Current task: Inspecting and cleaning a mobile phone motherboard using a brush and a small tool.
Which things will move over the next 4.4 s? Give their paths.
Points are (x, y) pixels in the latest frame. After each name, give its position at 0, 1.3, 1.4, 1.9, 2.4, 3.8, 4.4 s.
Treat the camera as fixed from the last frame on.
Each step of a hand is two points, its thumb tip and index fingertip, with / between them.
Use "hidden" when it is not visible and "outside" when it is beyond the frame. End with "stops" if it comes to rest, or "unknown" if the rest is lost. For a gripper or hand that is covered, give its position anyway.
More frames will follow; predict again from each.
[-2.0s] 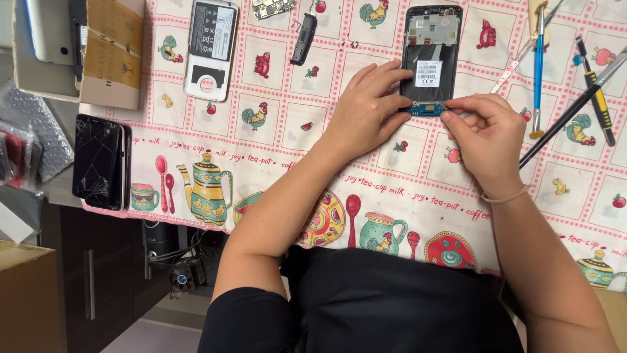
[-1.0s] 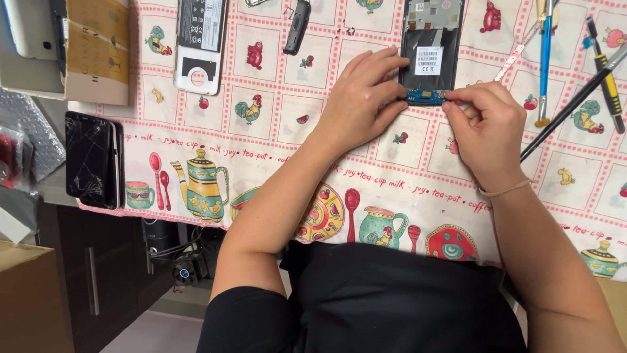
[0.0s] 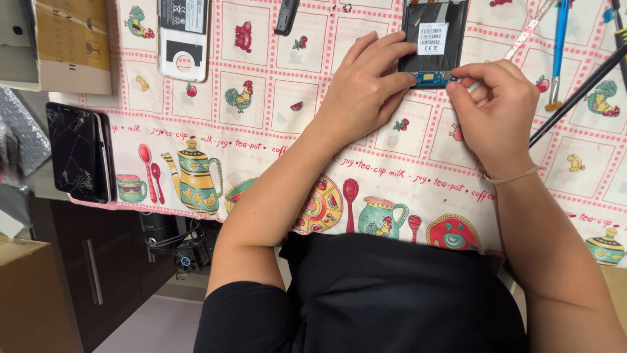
small blue circuit board strip: (431, 78) (419, 81) (419, 81) (419, 80) (421, 78) (428, 79) (427, 77)
left hand: (409, 82)/(412, 83) (405, 83)/(405, 71) (404, 80)/(406, 71) (403, 79)/(402, 73) (405, 67)/(406, 70) (409, 69)/(403, 73) (323, 7)/outside
right hand: (455, 81)/(455, 74) (440, 83)/(427, 78) (441, 82)/(427, 77) (445, 82)/(429, 77) (444, 82)/(432, 80) (462, 72)/(446, 69) (477, 60)/(477, 29)

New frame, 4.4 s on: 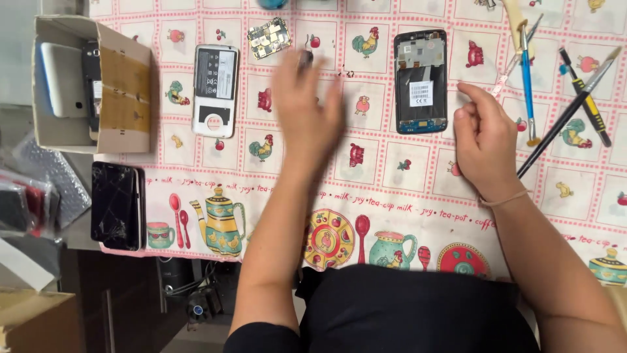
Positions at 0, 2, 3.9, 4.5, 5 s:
phone motherboard: (268, 38) (253, 44) (366, 49) (369, 46) (374, 39)
left hand: (336, 78)/(327, 61) (257, 56)/(252, 26) (321, 25)/(381, 14) (325, 22)/(388, 7) (347, 19)/outside
right hand: (465, 112)/(461, 88) outside outside unknown

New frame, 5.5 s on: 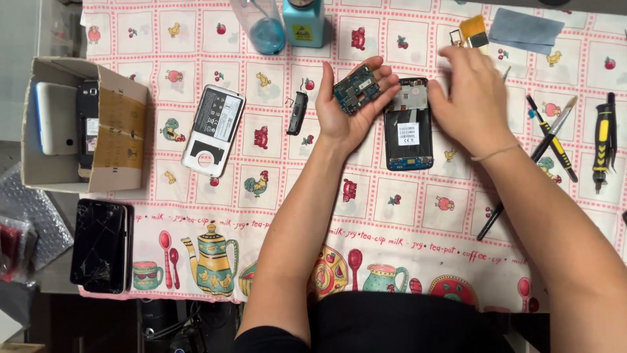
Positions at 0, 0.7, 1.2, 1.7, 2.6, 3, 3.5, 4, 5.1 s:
phone motherboard: (357, 89) (350, 86) (347, 84) (349, 87) (354, 84) (355, 84) (362, 82) (360, 80) (371, 86)
small pink-handled brush: (487, 129) (516, 109) (487, 49) hidden hidden hidden hidden outside (404, 91)
left hand: (324, 62)/(378, 61) (300, 70)/(367, 50) (298, 69)/(363, 49) (296, 72)/(362, 48) (308, 63)/(372, 46) (309, 63)/(373, 52) (330, 62)/(379, 46) (326, 59)/(371, 48) (350, 58)/(393, 44)
right hand: (437, 84)/(445, 55) (524, 132)/(536, 92) (480, 53)/(483, 86) outside (479, 67)/(484, 85) (491, 88)/(496, 107) outside/(442, 7) outside (408, 100)/(412, 92)

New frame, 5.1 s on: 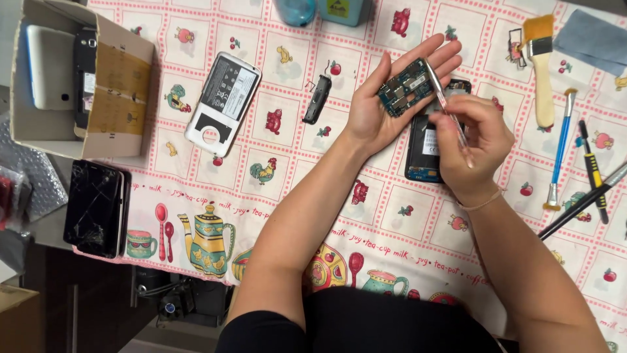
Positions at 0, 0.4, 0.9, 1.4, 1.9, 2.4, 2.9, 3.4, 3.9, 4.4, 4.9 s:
phone motherboard: (406, 87) (397, 85) (390, 85) (389, 83) (388, 82) stops
small pink-handled brush: (448, 111) (431, 106) (425, 110) (425, 105) (411, 110) (403, 118) (398, 123) (402, 121) (419, 106) (426, 102) (419, 107)
left hand: (388, 52)/(442, 39) (353, 46)/(435, 39) (342, 49)/(424, 44) (356, 48)/(420, 44) (338, 48)/(418, 43) (322, 50)/(419, 41) (321, 49)/(417, 40) (319, 50)/(420, 32) stops
right hand: (446, 113)/(453, 105) (432, 117)/(436, 103) (423, 120)/(428, 113) (423, 118)/(425, 113) (412, 123)/(412, 114) (404, 128)/(406, 121) (400, 134)/(398, 127) (404, 132)/(403, 124) (420, 119)/(422, 110) (429, 115)/(431, 105) (421, 121)/(423, 113)

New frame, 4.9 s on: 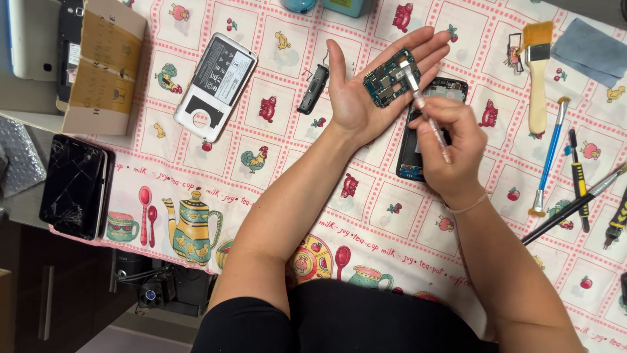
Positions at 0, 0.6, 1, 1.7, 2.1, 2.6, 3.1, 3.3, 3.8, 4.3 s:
small pink-handled brush: (424, 108) (406, 119) (398, 126) (410, 118) (420, 112) (429, 105) (420, 113) (415, 115) (402, 124) (402, 125)
right hand: (424, 122)/(427, 114) (408, 129)/(411, 121) (399, 137)/(401, 128) (408, 132)/(410, 122) (421, 120)/(423, 112) (428, 116)/(432, 107) (419, 123)/(421, 114) (417, 126)/(418, 115) (401, 135)/(404, 124) (404, 136)/(405, 126)

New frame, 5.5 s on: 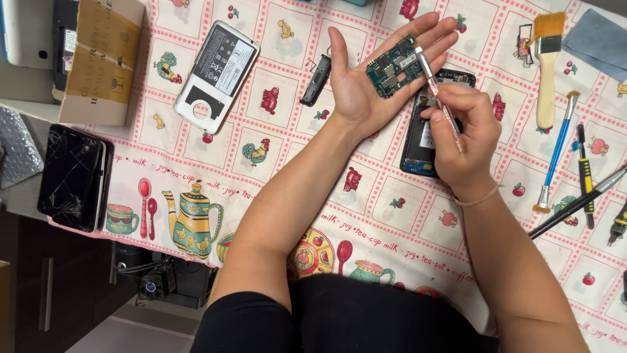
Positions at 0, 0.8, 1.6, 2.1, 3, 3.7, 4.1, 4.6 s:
small pink-handled brush: (439, 98) (428, 107) (401, 122) (408, 116) (436, 101) (441, 100) (417, 113) (403, 121)
right hand: (439, 109)/(443, 100) (431, 115)/(434, 105) (405, 130)/(408, 120) (409, 128)/(411, 119) (441, 111)/(445, 105) (444, 109)/(450, 104) (423, 123)/(425, 114) (408, 129)/(411, 123)

